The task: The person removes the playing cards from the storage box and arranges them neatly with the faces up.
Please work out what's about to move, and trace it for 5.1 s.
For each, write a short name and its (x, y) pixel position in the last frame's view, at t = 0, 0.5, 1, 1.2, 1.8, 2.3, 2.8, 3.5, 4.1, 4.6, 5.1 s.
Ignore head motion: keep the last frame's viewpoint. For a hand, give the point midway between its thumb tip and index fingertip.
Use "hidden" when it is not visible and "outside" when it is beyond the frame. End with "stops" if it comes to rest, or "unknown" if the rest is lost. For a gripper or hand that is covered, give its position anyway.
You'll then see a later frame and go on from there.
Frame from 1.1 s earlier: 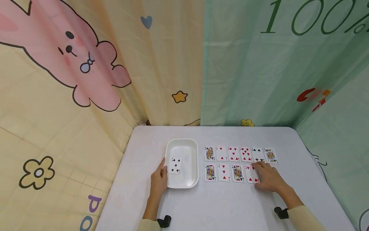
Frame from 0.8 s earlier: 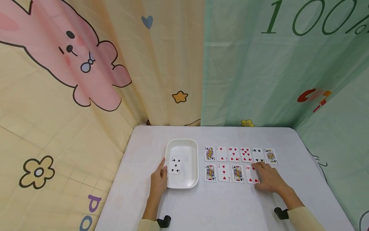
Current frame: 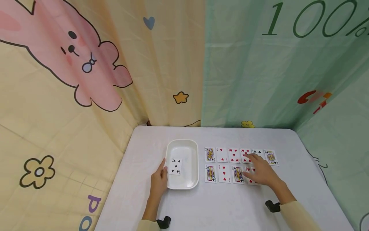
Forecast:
five of spades playing card: (176, 166) (176, 166) (176, 166) (176, 166) (176, 166) (176, 166) (176, 167) (176, 167) (178, 164) (196, 151) (232, 153)
right hand: (244, 165) (216, 155) (189, 153) (182, 154) (173, 162) (174, 166) (174, 167) (175, 168) (177, 164) (195, 152) (232, 154)

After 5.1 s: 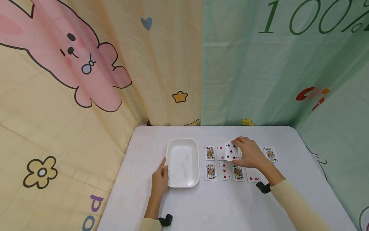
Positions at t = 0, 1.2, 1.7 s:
five of spades playing card: (231, 151) (267, 174) (267, 174)
right hand: (231, 152) (268, 177) (267, 176)

